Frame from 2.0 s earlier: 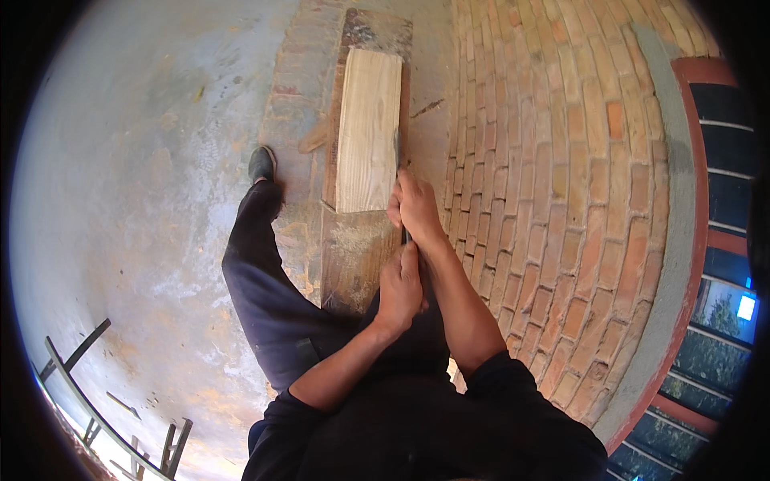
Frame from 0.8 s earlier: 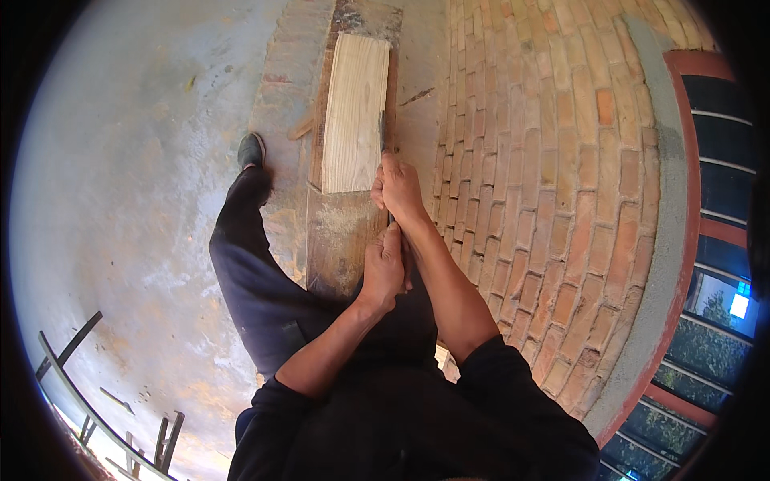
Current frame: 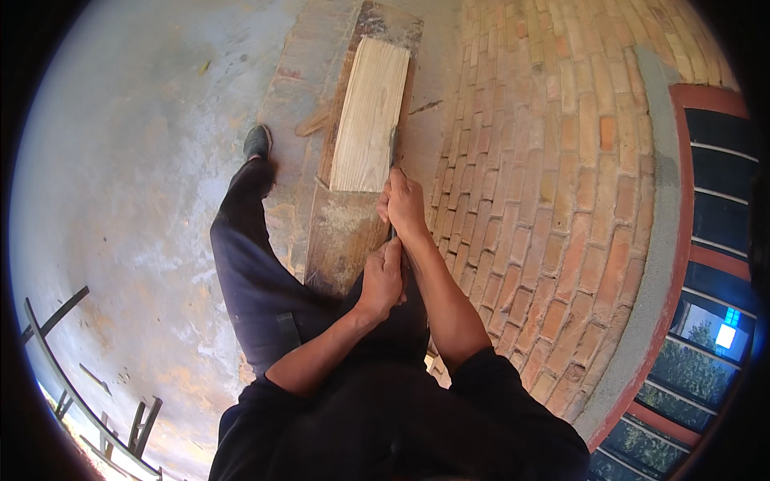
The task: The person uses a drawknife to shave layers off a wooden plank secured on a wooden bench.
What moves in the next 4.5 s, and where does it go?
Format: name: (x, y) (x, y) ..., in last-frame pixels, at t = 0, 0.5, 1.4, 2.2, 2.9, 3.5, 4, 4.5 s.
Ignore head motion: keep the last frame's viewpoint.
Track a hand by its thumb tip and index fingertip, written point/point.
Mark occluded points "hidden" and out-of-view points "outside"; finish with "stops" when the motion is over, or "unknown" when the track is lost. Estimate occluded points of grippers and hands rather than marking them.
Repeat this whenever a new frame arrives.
long metal shaving tool with wooden handle: (392, 212) (395, 196) (395, 207) (396, 205) (390, 260) (403, 291) (413, 286) (392, 237)
left hand: (396, 233)/(406, 261) (396, 220)/(407, 245) (398, 231)/(410, 258) (397, 232)/(407, 258) (392, 290)/(396, 313) (400, 315)/(385, 326) (393, 196)/(392, 162) (390, 273)/(390, 285)
right hand: (392, 163)/(393, 193) (394, 148)/(394, 176) (397, 158)/(394, 188) (399, 155)/(397, 189) (400, 217)/(394, 246) (418, 259)/(405, 280) (426, 264)/(414, 282) (402, 202)/(394, 232)

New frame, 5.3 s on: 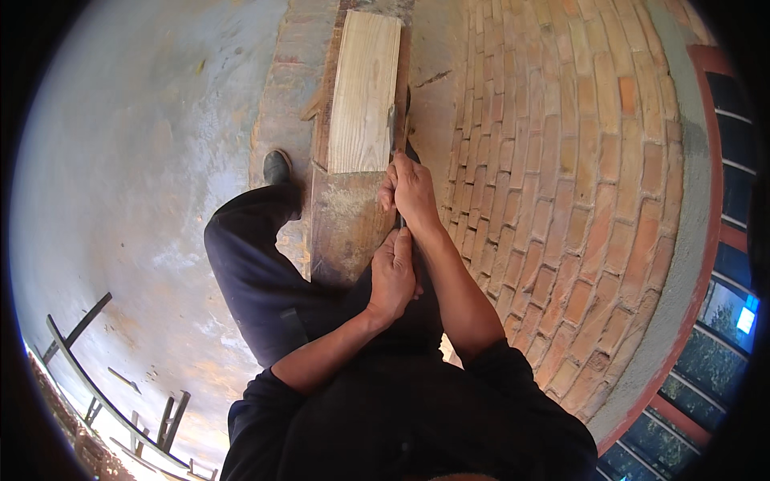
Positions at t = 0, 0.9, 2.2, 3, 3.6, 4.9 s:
long metal shaving tool with wooden handle: (398, 202) (401, 196) (395, 204) (394, 241) stops
left hand: (402, 230)/(417, 252) (404, 228)/(418, 254) (400, 236)/(415, 260) (395, 261)/(409, 284) stops
right hand: (400, 150)/(398, 182) (398, 144)/(402, 179) (396, 154)/(400, 190) (391, 182)/(392, 217) (393, 175)/(396, 211) (391, 175)/(392, 209)

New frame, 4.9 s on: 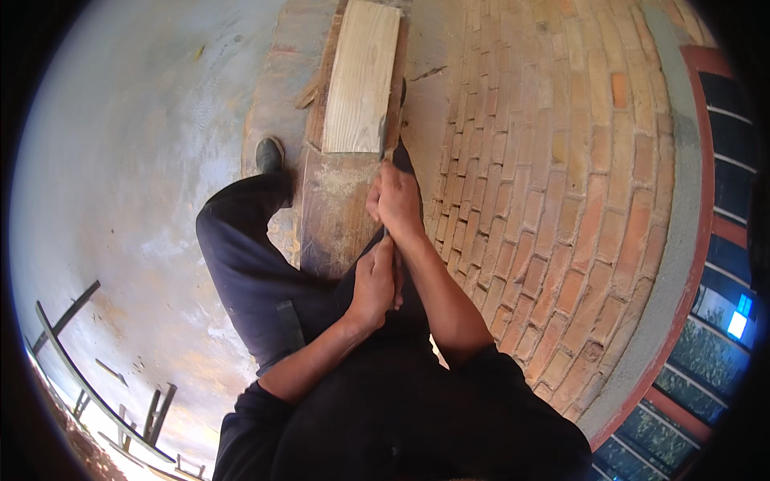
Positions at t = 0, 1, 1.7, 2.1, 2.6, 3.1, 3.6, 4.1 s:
long metal shaving tool with wooden handle: (387, 214) (398, 163) (394, 176) (392, 182) (392, 201) (387, 210) (392, 186) (389, 208)
left hand: (388, 229)/(404, 254) (397, 180)/(406, 212) (397, 205)/(409, 233) (391, 209)/(404, 240) (392, 217)/(403, 245) (388, 229)/(401, 256) (391, 217)/(403, 248) (390, 230)/(402, 261)
right hand: (387, 151)/(388, 184) (396, 107)/(394, 138) (395, 133)/(393, 165) (390, 134)/(386, 168) (389, 140)/(386, 175) (391, 152)/(391, 188) (393, 140)/(393, 175) (390, 155)/(390, 192)

